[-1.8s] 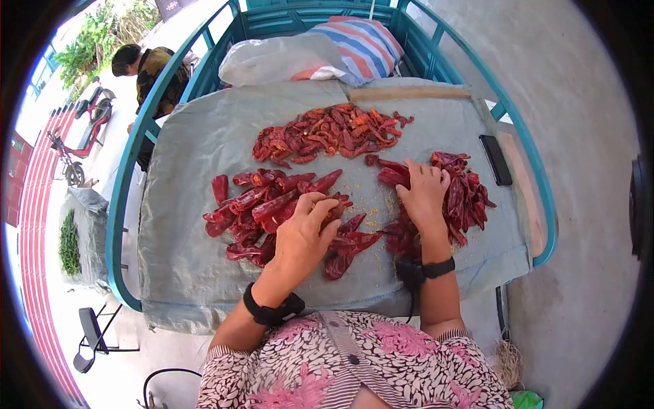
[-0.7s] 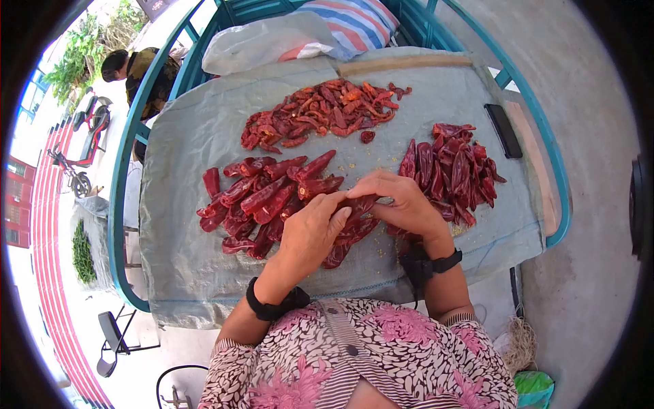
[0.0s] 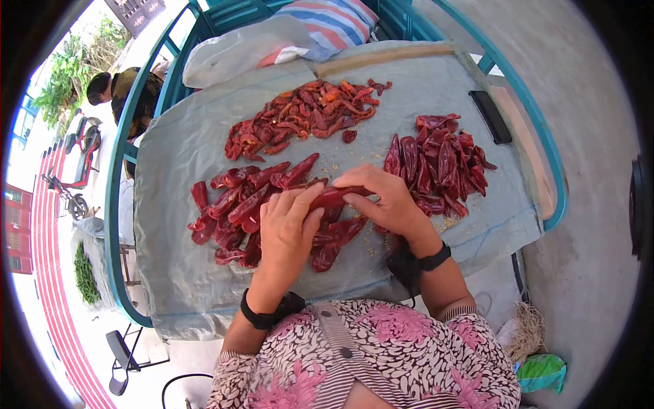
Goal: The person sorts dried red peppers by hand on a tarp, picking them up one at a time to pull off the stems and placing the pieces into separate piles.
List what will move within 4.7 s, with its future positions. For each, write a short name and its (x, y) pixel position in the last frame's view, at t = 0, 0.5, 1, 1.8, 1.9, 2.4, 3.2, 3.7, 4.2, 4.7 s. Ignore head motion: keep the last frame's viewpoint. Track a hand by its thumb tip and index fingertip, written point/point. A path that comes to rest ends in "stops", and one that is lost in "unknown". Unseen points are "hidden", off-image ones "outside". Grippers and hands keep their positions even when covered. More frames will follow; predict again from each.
long dried red pepper: (392, 156) (392, 156) (392, 156) (369, 169) (370, 170) (366, 184) (285, 172) (269, 189) stops
broad dried red pepper: (332, 196) (312, 183) (309, 184) (309, 184) (309, 184) hidden hidden hidden hidden hidden
dark dried red pepper: hidden (408, 152) (345, 206) hidden hidden hidden hidden hidden hidden hidden
left hand: (319, 216)/(318, 186) (310, 206)/(298, 181) (338, 225)/(338, 189) (320, 211)/(314, 187) (322, 211)/(317, 189) (343, 219)/(338, 190) (308, 207)/(303, 180) (346, 214)/(344, 190) (319, 203)/(313, 179) (353, 219)/(347, 186)
right hand: (349, 196)/(339, 183) (405, 164)/(414, 140) (361, 213)/(343, 194) (384, 172)/(388, 153) (380, 175)/(384, 160) (365, 198)/(365, 184) (387, 175)/(386, 158) (380, 169)/(384, 155) (394, 146)/(380, 143) (373, 172)/(353, 168)

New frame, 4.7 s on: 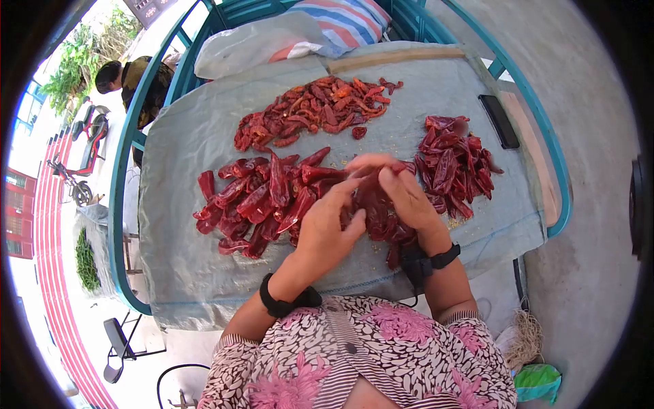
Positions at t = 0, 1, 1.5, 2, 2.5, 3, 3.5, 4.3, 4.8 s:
dark wrinkled red pepper: hidden (358, 187) (365, 188) (370, 164) hidden hidden hidden hidden hidden
slim dried red pepper: hidden hidden hidden hidden hidden hidden hidden (413, 237) (390, 231)
left hand: (360, 214)/(355, 181) (345, 206)/(346, 179) (326, 191)/(312, 157) (328, 204)/(321, 170) (346, 206)/(330, 171) (384, 239)/(388, 212) (380, 240)/(385, 223) (342, 224)/(337, 191) (391, 239)/(392, 218)
right hand: (383, 166)/(363, 162) (380, 174)/(380, 160) (368, 194)/(359, 174) (369, 177)/(368, 160) (419, 177)/(418, 160) (413, 215)/(411, 195) (412, 192)/(409, 167) (418, 241)/(409, 227) (414, 232)/(409, 215)

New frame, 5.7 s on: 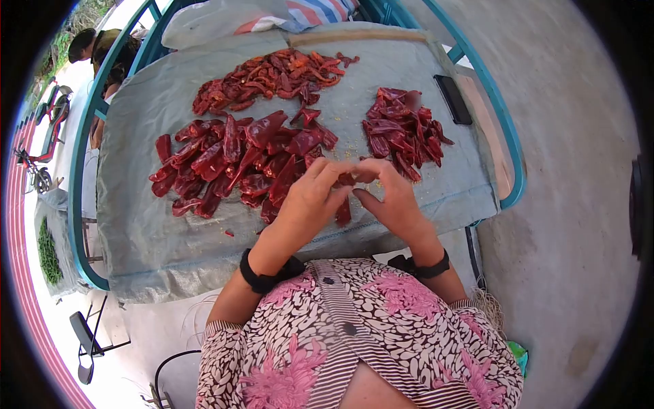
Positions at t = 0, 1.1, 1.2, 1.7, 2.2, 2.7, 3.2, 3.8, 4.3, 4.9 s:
slim dried red pepper: (345, 179) (349, 179) (340, 166) hidden hidden hidden hidden hidden hidden hidden
pointed dark red pepper: hidden (377, 164) (379, 167) (379, 177) (367, 175) (364, 181) hidden hidden hidden hidden
left hand: (344, 191)/(352, 166) (340, 189)/(346, 167) (332, 179)/(336, 153) (362, 189)/(377, 162) (355, 210)/(366, 173) (346, 207)/(354, 183) (367, 196)/(386, 163) (332, 167)/(331, 135) (342, 172)/(349, 151) (348, 162)/(354, 131)
right hand: (358, 192)/(358, 163) (376, 188)/(376, 169) (388, 182)/(389, 162) (371, 189)/(368, 172) (400, 175)/(410, 150) (406, 172)/(409, 155) (403, 188)/(394, 175) (367, 152)/(362, 132) (382, 145)/(380, 125) (385, 136)/(383, 124)

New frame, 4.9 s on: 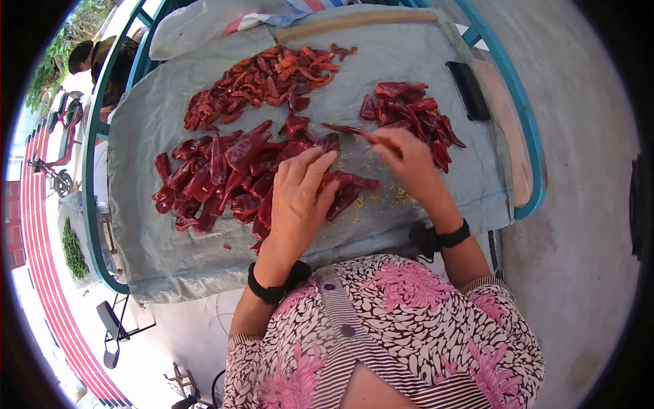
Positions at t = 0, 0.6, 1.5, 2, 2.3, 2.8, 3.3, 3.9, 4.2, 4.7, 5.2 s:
thin dark red pepper: (347, 130) (334, 135) (334, 135) (334, 135) (334, 135) (334, 135) (334, 135) hidden hidden hidden hidden
left hand: (330, 185)/(332, 153) (311, 181)/(307, 150) (312, 164)/(299, 137) (309, 164)/(298, 139) stops
right hand: (377, 149)/(374, 134) (389, 146)/(389, 116) (368, 129)/(366, 106) (353, 159)/(356, 138) (397, 132)/(405, 104) (396, 130)/(393, 106) (395, 118)/(386, 111) (398, 96)/(386, 79) (360, 144)/(343, 121) (408, 98)/(403, 80) (375, 123)/(363, 91)

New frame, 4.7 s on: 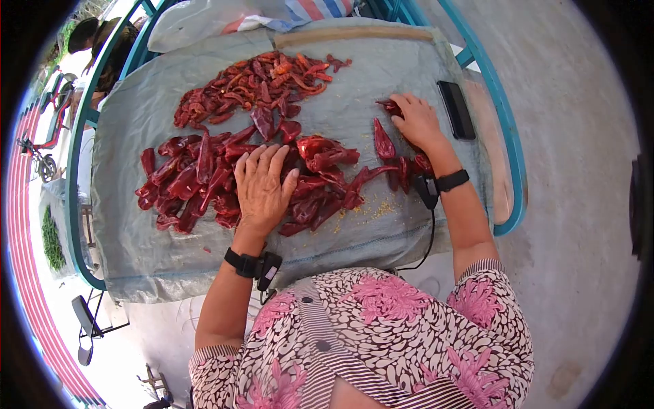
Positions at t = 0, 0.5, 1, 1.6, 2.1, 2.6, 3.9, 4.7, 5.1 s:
short dried red pepper: hidden hidden hidden hidden hidden hidden hidden (412, 147) (428, 158)
left hand: (293, 170)/(284, 146) (292, 170)/(283, 146) (291, 169)/(284, 146) (278, 160)/(282, 144) (316, 181)/(317, 154) (279, 159)/(277, 151) (271, 172)/(258, 145) (267, 173)/(256, 150) (263, 172)/(252, 150)
right hand: (397, 114)/(394, 96) (365, 136)/(355, 103) (381, 146)/(384, 125) (408, 145)/(419, 124) (372, 163)/(366, 134) (363, 180)/(366, 150) (375, 178)/(381, 140) (409, 151)/(414, 144) (427, 167)/(430, 158)

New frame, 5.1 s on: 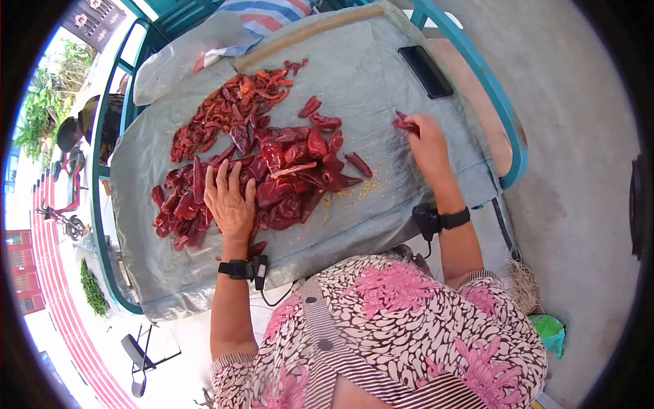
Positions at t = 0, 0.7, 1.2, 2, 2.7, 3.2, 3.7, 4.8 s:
short dried red pepper: (406, 126) (357, 109) stops
stubby dark red pepper: hidden hidden (345, 170) (345, 170) (345, 170) (356, 168) (380, 138) (390, 133)
left hand: (251, 180)/(237, 163) (251, 181)/(238, 163) (252, 180)/(238, 163) (251, 179)/(237, 163) (254, 176)/(241, 160) (246, 171)/(239, 158) (333, 192)/(340, 173) (328, 193)/(320, 181)
right hand: (406, 134)/(406, 124) (327, 130)/(325, 114) (371, 100)/(373, 92) (353, 110)/(339, 91) (377, 138)/(378, 127) (373, 169)/(372, 149) (387, 146)/(392, 126) (329, 153)/(322, 135)

